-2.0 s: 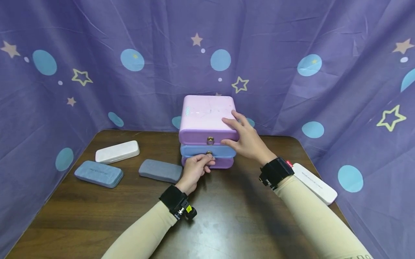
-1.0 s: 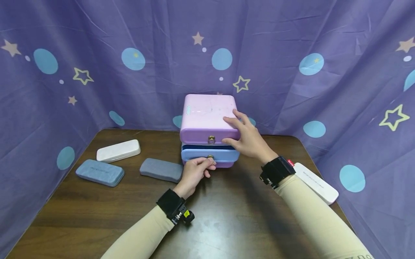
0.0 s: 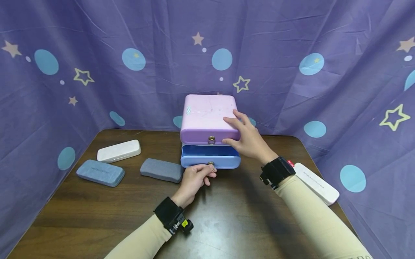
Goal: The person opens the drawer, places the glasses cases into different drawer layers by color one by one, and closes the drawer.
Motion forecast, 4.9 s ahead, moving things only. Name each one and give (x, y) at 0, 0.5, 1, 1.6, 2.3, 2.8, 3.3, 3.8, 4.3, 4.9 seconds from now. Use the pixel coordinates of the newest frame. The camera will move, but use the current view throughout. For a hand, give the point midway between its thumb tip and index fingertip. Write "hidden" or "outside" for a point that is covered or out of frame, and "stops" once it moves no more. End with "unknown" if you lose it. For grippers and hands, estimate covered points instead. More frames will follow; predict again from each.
light blue plastic drawer: (211, 157) (211, 158) (211, 159) (212, 160) (211, 161) (211, 163) stops
left hand: (218, 168) (219, 172) (220, 174) (220, 175) (220, 178) (219, 181) (220, 185) (220, 186) (219, 188) (220, 190)

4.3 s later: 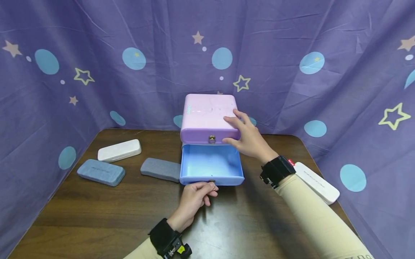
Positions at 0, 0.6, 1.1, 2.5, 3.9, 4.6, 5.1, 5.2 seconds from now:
left hand: (219, 187) (220, 189) (220, 190) (201, 201) (166, 167) (164, 171) stops

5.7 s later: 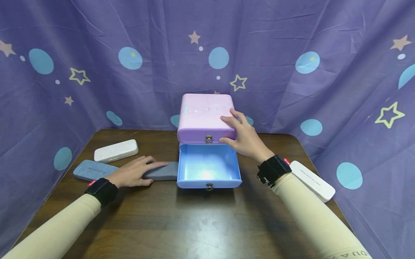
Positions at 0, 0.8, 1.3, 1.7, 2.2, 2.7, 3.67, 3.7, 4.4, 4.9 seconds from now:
gray glasses case: (160, 171) (160, 174) (161, 175) (160, 177) (158, 166) (160, 163) (186, 164) (187, 164) (203, 164) (209, 164)
left hand: (162, 173) (164, 176) (163, 178) (161, 179) (158, 170) (160, 167) (187, 168) (188, 168) (203, 167) (212, 166)

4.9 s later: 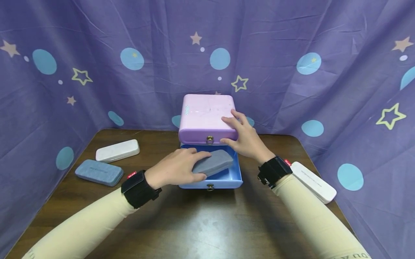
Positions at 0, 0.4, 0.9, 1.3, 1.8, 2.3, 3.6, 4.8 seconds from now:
gray glasses case: (210, 164) (214, 164) (215, 160) (218, 158) (222, 158) (222, 159) (225, 162) (227, 162)
left hand: (213, 167) (218, 166) (218, 161) (221, 161) (226, 161) (228, 161) (234, 162) (234, 160)

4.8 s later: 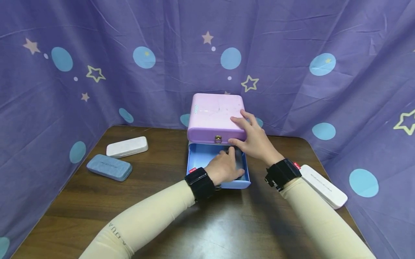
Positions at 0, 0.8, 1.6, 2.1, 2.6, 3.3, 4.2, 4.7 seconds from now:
left hand: (242, 160) (235, 160) (202, 144) (166, 139) (144, 145) (127, 157) (129, 160) (129, 166)

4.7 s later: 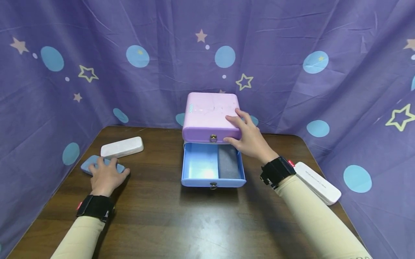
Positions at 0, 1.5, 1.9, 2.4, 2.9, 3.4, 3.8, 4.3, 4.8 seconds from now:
blue glasses case: (103, 168) (101, 173) (102, 173) (101, 174) (100, 174) (100, 173) (103, 168) (120, 163) (135, 159)
left hand: (124, 166) (119, 181) (117, 180) (115, 179) (113, 178) (112, 177) (115, 172) (132, 168) (145, 165)

